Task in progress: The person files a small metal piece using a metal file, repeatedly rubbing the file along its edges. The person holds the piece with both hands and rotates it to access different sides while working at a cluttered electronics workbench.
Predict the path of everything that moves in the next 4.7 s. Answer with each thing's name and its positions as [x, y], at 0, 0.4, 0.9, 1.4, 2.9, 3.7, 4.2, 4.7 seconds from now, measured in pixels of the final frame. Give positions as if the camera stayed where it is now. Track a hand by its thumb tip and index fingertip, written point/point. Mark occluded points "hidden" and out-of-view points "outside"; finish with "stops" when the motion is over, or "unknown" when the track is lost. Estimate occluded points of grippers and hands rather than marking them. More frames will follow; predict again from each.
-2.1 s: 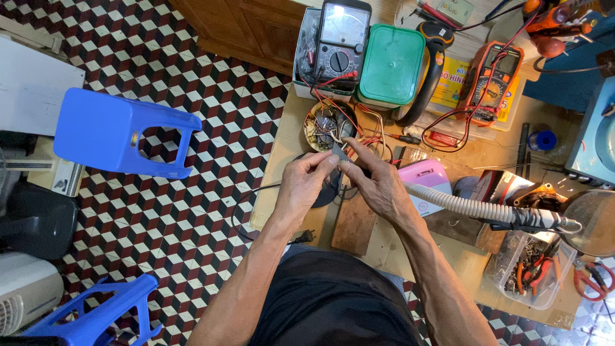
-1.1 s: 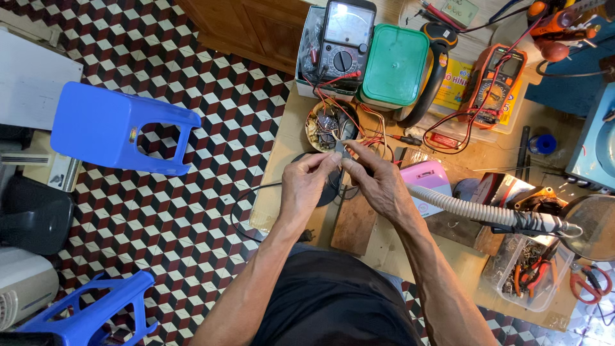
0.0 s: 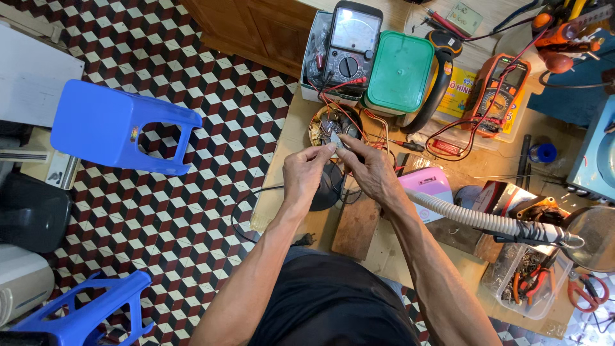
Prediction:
green-handled utility knife: [338, 142] [364, 186] [373, 205] [416, 272] [537, 283] [530, 274] [523, 267] [519, 268]
short cream-colored wire piece: [331, 140] [329, 140] [351, 147] [391, 235] [524, 267] [534, 266] [521, 261] [517, 259]
left hand: [332, 147]/[331, 149] [324, 147]/[327, 147] [335, 154]/[339, 144] [386, 207]/[389, 204] [518, 278]/[518, 268] [527, 279]/[529, 279] [515, 273]/[514, 263] [510, 272]/[510, 270]
right hand: [340, 151]/[342, 135] [344, 143]/[343, 129] [371, 165]/[361, 154] [395, 264]/[389, 257] [547, 300]/[553, 257] [538, 289]/[533, 252] [531, 283]/[522, 251] [529, 283]/[520, 250]

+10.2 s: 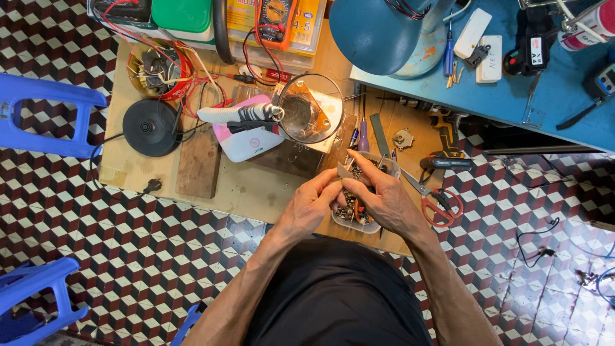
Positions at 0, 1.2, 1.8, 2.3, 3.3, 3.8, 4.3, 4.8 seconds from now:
left hand: [337, 182]/[349, 173] [336, 180]/[341, 192] [338, 178]/[344, 190] [337, 177]/[347, 184] [338, 177]/[345, 178] stops
right hand: [350, 184]/[352, 151] [348, 184]/[350, 157] [348, 183]/[348, 159] [347, 183]/[344, 161] [349, 181]/[345, 163] [349, 181]/[343, 168] [352, 175]/[342, 167] [347, 189]/[353, 153]

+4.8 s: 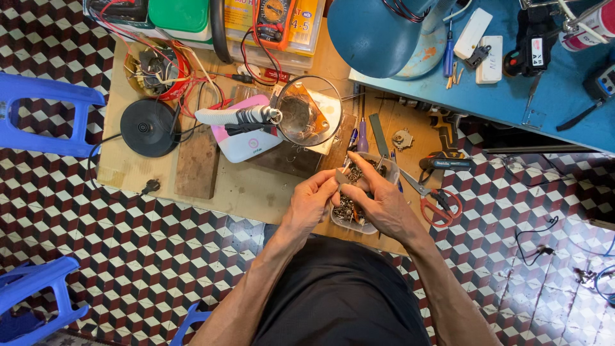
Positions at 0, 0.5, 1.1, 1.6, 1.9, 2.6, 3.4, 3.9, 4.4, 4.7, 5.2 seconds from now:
right hand: [346, 190]/[352, 153] [348, 187]/[348, 161] [349, 186]/[345, 167] [350, 185]/[346, 167] [351, 185]/[345, 170] [348, 186]/[347, 162] [350, 183]/[345, 162] [350, 186]/[345, 167] [352, 183]/[345, 167] [348, 188]/[348, 159] [348, 186]/[346, 161]

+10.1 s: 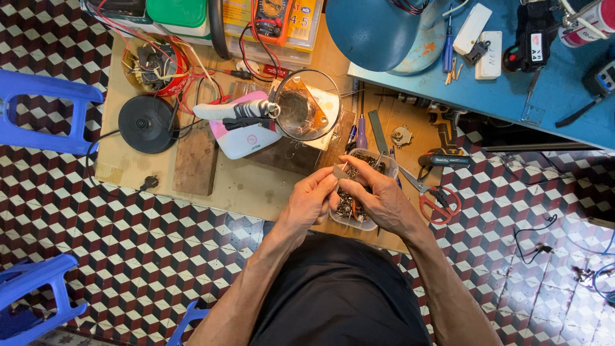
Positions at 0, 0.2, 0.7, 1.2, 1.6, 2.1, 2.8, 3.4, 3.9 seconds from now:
green-handled utility knife: [340, 174] [342, 172] [342, 172] [344, 170] [344, 169] [345, 167] [374, 197] [350, 169] [349, 166]
left hand: [332, 178]/[346, 173] [333, 178]/[346, 172] [336, 174]/[349, 169] [337, 174]/[348, 171] [337, 175]/[348, 178] [338, 173]/[340, 193] [330, 172]/[337, 168] [340, 172]/[348, 162] [341, 172]/[349, 166]
right hand: [346, 184]/[344, 160] [348, 183]/[342, 161] [347, 182]/[342, 160] [349, 182]/[344, 161] [351, 182]/[343, 162] [352, 180]/[344, 164] [357, 165]/[351, 154] [353, 178]/[354, 150] [351, 176]/[348, 155]

